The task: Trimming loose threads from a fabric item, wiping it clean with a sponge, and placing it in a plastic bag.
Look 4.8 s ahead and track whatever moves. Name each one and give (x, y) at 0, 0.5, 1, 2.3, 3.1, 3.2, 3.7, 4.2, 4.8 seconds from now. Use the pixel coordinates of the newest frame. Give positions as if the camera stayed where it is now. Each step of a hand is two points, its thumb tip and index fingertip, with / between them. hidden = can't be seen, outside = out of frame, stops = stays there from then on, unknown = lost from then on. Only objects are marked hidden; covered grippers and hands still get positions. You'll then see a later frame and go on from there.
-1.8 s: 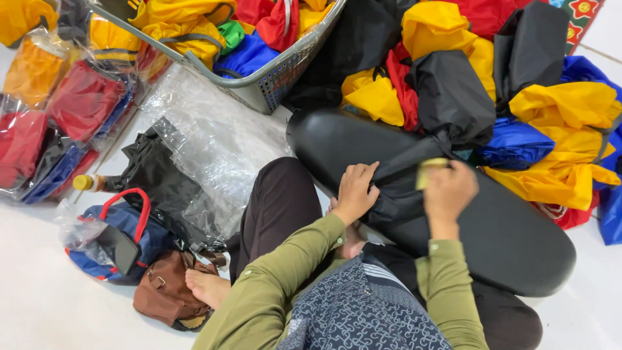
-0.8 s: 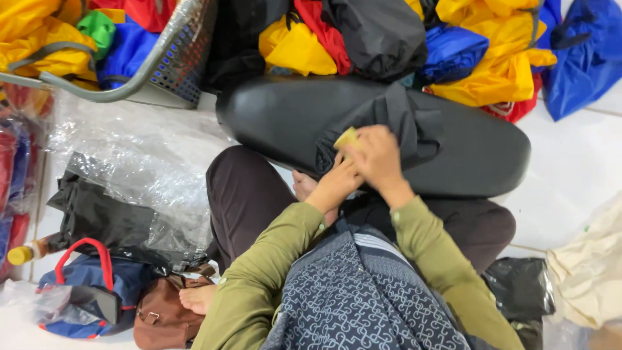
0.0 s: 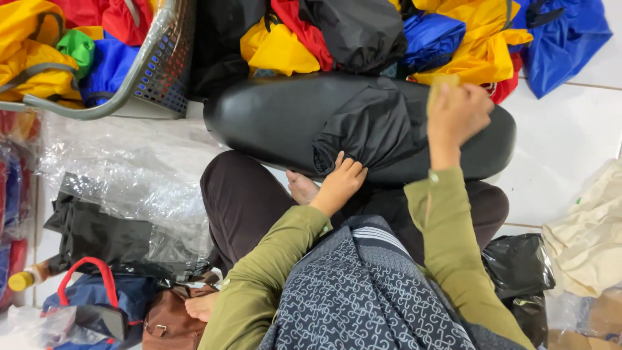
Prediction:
black fabric cover: (369, 131) (373, 131) (377, 141) (350, 142) (347, 133) (346, 130) stops
yellow sponge: (442, 91) (421, 112) stops
left hand: (362, 174)/(365, 169) (378, 182)/(377, 183) (368, 173)/(358, 137) (345, 142)/(338, 120) (343, 138)/(343, 105) (326, 129)/(325, 105) (209, 213)/(210, 202) (219, 212)/(218, 203) (139, 206)/(136, 200)
right hand: (440, 91)/(449, 100) (364, 169)/(364, 143) (378, 165)/(376, 153) (356, 142)/(359, 131) (343, 127)/(343, 100) (342, 127)/(343, 101) (342, 124)/(345, 99) stops

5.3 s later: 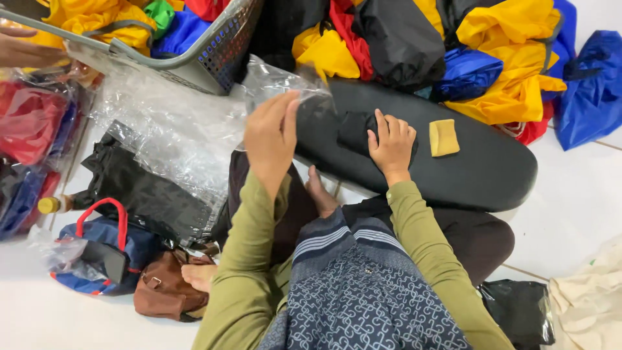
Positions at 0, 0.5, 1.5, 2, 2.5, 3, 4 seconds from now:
black fabric cover: (367, 134) (376, 144) (416, 163) (379, 182) (376, 173) (377, 155) (361, 124)
clear plastic bag: (287, 97) (321, 136) (334, 123) (356, 97) (357, 105) (349, 112) (351, 98)
left hand: (295, 102)/(294, 94) (333, 119)/(329, 98) (366, 136)/(370, 130) (381, 150)/(385, 133) (363, 151)/(358, 155) (362, 159)/(360, 167) (340, 144)/(341, 148)
right hand: (369, 130)/(378, 111) (371, 130)/(379, 110) (422, 151)/(446, 134) (382, 158)/(395, 148) (396, 153)/(404, 160) (376, 164)/(399, 162) (343, 158)/(343, 153)

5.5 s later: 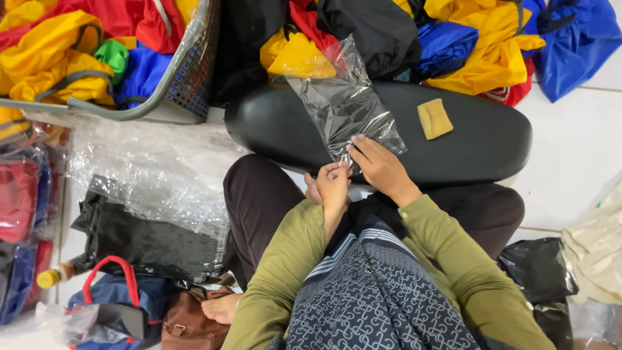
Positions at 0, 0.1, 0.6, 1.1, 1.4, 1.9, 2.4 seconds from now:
black fabric cover: (355, 122) (349, 119) (339, 111) (325, 118) (323, 119) (345, 134) (353, 138)
clear plastic bag: (344, 105) (342, 107) (341, 123) (336, 135) (335, 136) (367, 146) (375, 151)
left hand: (345, 166)/(339, 164) (351, 166)/(346, 165) (350, 183)/(341, 179) (352, 197)/(351, 193) (356, 189)/(328, 166) (366, 144)/(368, 112) (368, 140)/(373, 121)
right hand: (353, 157)/(344, 147) (355, 163)/(346, 149) (343, 159)/(329, 145) (318, 146)/(314, 121) (318, 150)/(313, 120) (379, 198)/(365, 178) (416, 128)/(437, 90)

